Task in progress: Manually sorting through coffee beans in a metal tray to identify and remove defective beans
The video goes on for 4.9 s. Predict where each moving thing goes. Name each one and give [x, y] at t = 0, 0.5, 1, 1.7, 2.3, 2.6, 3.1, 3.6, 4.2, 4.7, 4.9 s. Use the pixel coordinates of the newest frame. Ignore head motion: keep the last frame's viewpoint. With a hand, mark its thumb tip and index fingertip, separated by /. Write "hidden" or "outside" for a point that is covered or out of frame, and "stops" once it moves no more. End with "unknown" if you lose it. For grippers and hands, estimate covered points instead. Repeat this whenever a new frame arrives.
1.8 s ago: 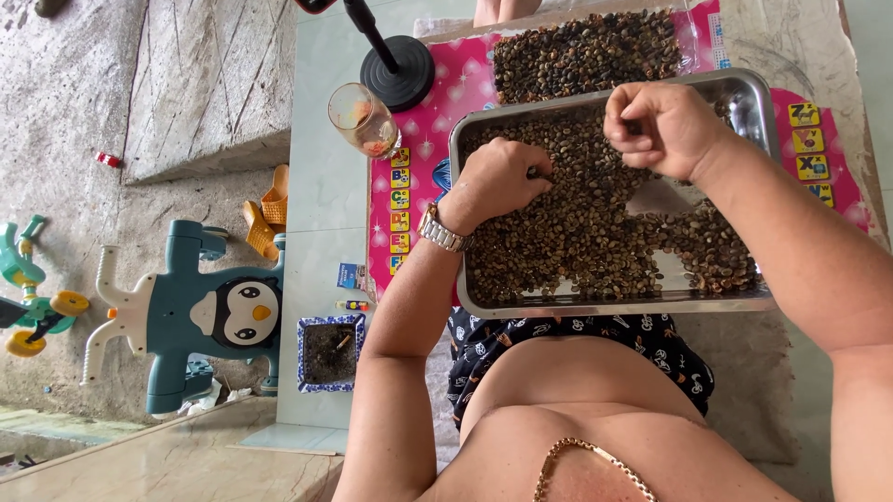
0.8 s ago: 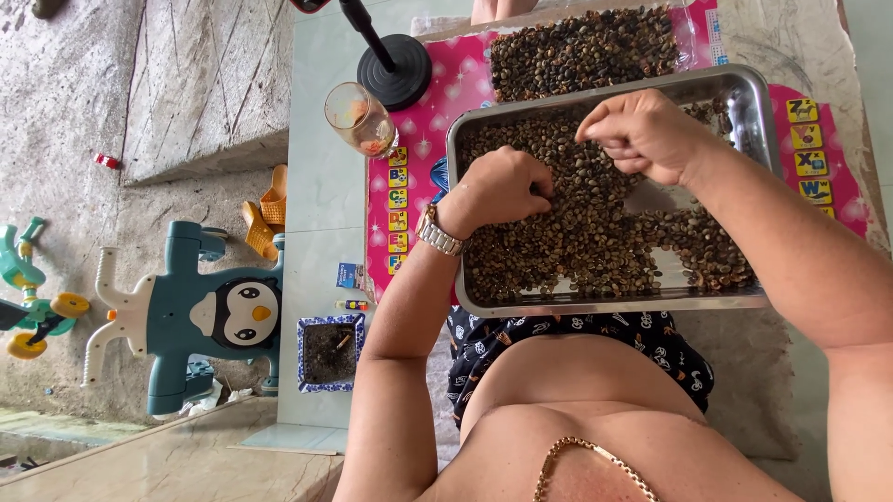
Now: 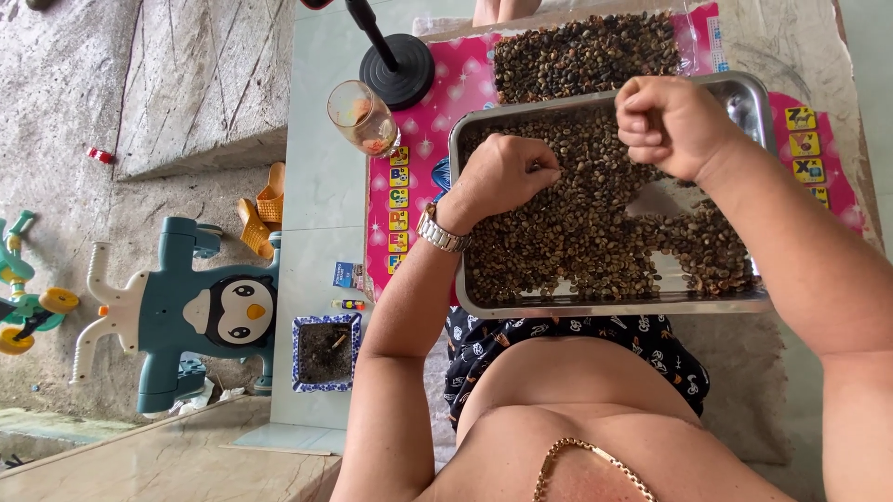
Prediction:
left hand: [549, 176]/[553, 172] outside [519, 185]/[516, 181] [545, 172]/[552, 163] [553, 157]/[547, 150] [551, 153]/[549, 156] [554, 178]/[554, 169] [546, 134]/[550, 138] [560, 177]/[555, 180] [551, 134]/[552, 139] [556, 138]/[559, 143]
right hand: [630, 111]/[633, 115] outside/[626, 9] [640, 169]/[634, 147] [582, 148]/[582, 153] [583, 169]/[585, 172] [597, 145]/[596, 153] [586, 167]/[581, 164] [592, 160]/[576, 157] [603, 142]/[583, 146] [595, 172]/[586, 166] [592, 179]/[583, 175]

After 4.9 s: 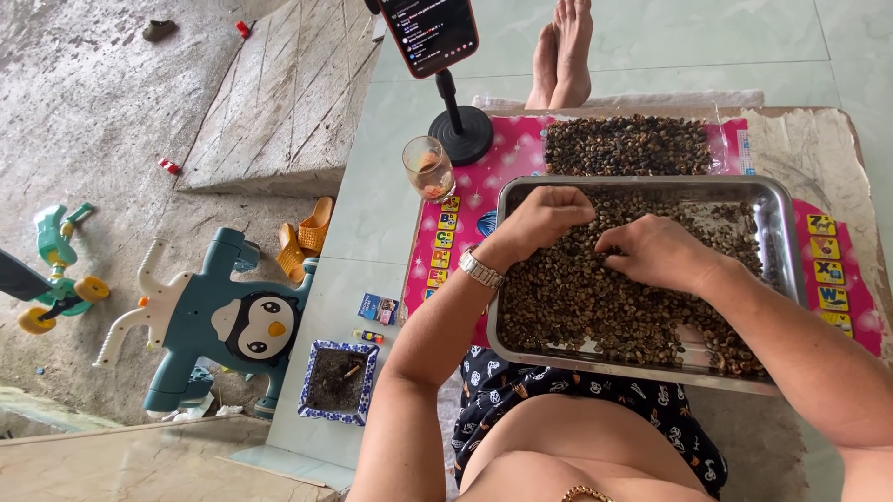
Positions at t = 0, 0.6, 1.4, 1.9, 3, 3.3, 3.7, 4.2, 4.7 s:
left hand: [587, 213]/[589, 218] [580, 251]/[582, 244] [576, 248]/[576, 242] [573, 203]/[572, 210] [585, 262]/[583, 256] [583, 243]/[575, 248] [580, 238]/[579, 236] [584, 254]/[583, 249] [585, 216]/[580, 226]
right hand: [611, 256]/[602, 252] [624, 231]/[624, 239] [621, 230]/[621, 243] [614, 235]/[619, 240] [604, 262]/[604, 253] [604, 261]/[604, 258] [613, 231]/[614, 232] [604, 256]/[602, 256] [605, 251]/[613, 243]

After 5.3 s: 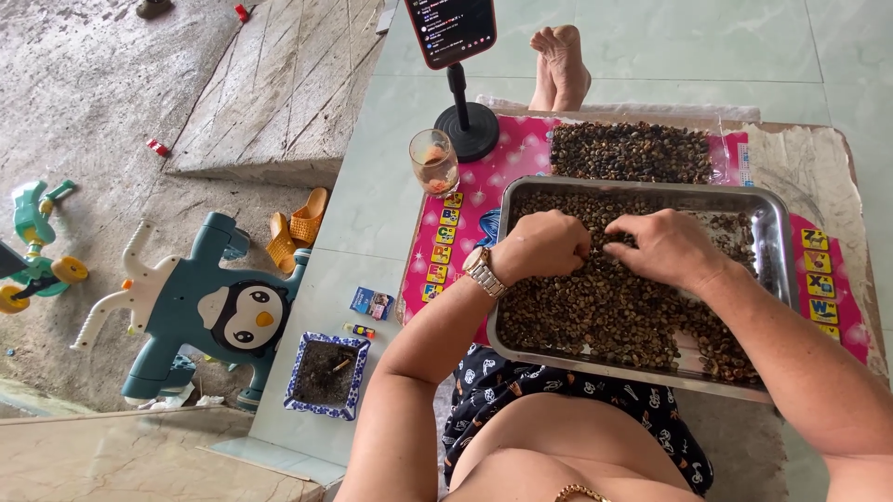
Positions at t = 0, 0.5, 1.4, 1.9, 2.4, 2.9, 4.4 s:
left hand: [580, 260]/[578, 258] [584, 250]/[566, 255] [584, 254]/[574, 257] [582, 286]/[581, 279] [590, 282]/[572, 278] [584, 248]/[580, 246] [585, 235]/[574, 237]
right hand: [610, 247]/[615, 240] [619, 249]/[629, 253] [609, 263]/[607, 257] [637, 201]/[649, 223] [603, 273]/[597, 267] [605, 259]/[606, 263] [603, 276]/[606, 278]

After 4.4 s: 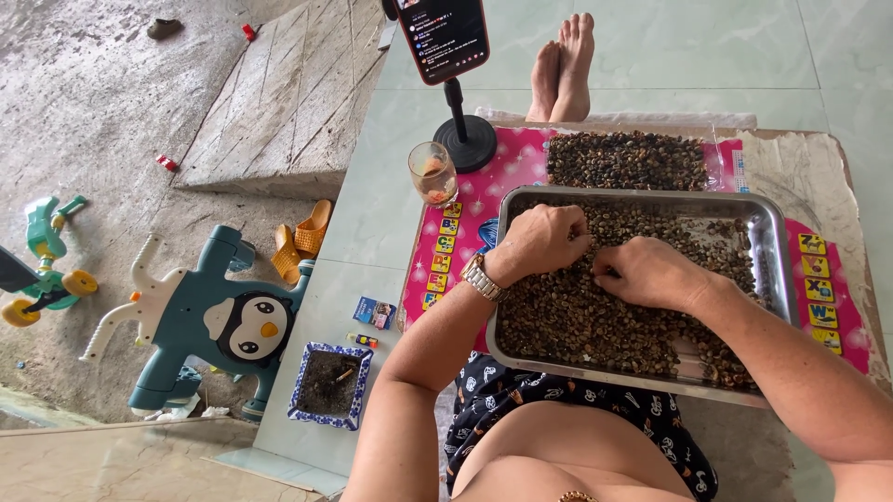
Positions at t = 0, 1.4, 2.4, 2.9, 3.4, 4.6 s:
left hand: [584, 237]/[573, 239] [586, 225]/[588, 236] [588, 245]/[580, 255] [590, 258]/[583, 265] [602, 260]/[581, 264] [582, 307]/[591, 309]
right hand: [603, 278]/[605, 279] [642, 221]/[640, 224] [602, 255]/[605, 257] [606, 266]/[607, 266] [636, 214]/[633, 225] [609, 303]/[603, 300]

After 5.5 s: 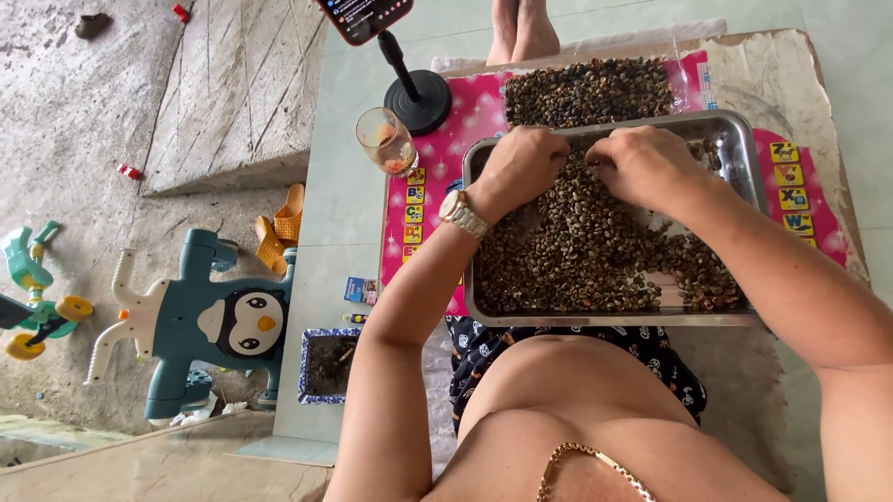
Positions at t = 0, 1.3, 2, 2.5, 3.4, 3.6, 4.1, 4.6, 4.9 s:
left hand: [554, 158]/[559, 161] [521, 166]/[531, 171] [578, 185]/[584, 182] [530, 192]/[543, 192] [557, 194]/[555, 191] [568, 180]/[562, 180] [567, 180]/[572, 175] [565, 189]/[562, 189] [559, 192]/[563, 189]
right hand: [600, 171]/[595, 163] [594, 174]/[592, 168] [603, 189]/[603, 187] [600, 169]/[589, 162] [601, 167]/[597, 173] [625, 151]/[613, 156] [598, 176]/[593, 176] [600, 185]/[599, 183] [594, 182]/[590, 181]

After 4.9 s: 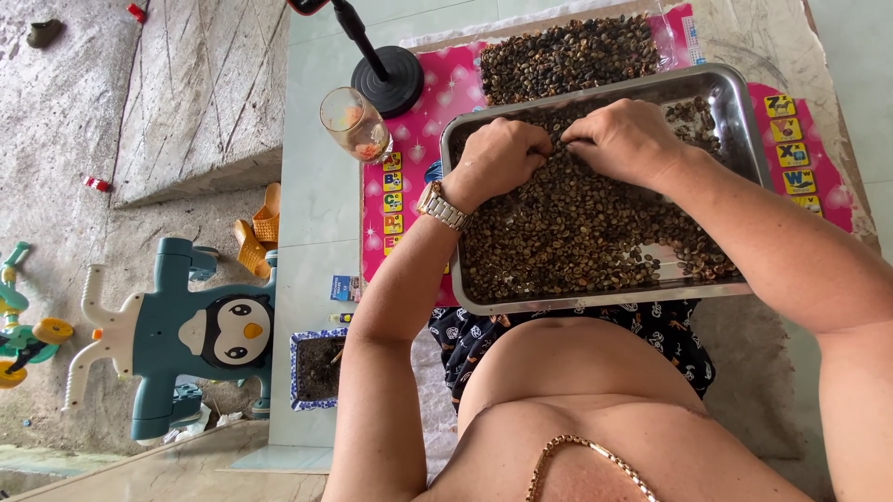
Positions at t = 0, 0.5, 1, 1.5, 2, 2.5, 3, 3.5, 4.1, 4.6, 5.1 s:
left hand: [538, 159]/[541, 156] [533, 152]/[542, 148] [539, 174]/[535, 176] [504, 167]/[491, 159] [490, 141]/[498, 140] [496, 146]/[501, 145] [502, 142]/[505, 143] [512, 151]/[511, 151] [527, 142]/[529, 142] [514, 164]/[529, 152] [515, 159]/[521, 152]
right hand: [574, 147]/[571, 146] [573, 138]/[565, 140] [573, 158]/[579, 156] [592, 133]/[593, 133] [582, 137]/[574, 134] [580, 138]/[575, 134] [583, 138]/[577, 135] [578, 138]/[570, 131] [572, 130]/[580, 141] [578, 106]/[575, 113] [564, 132]/[566, 139]

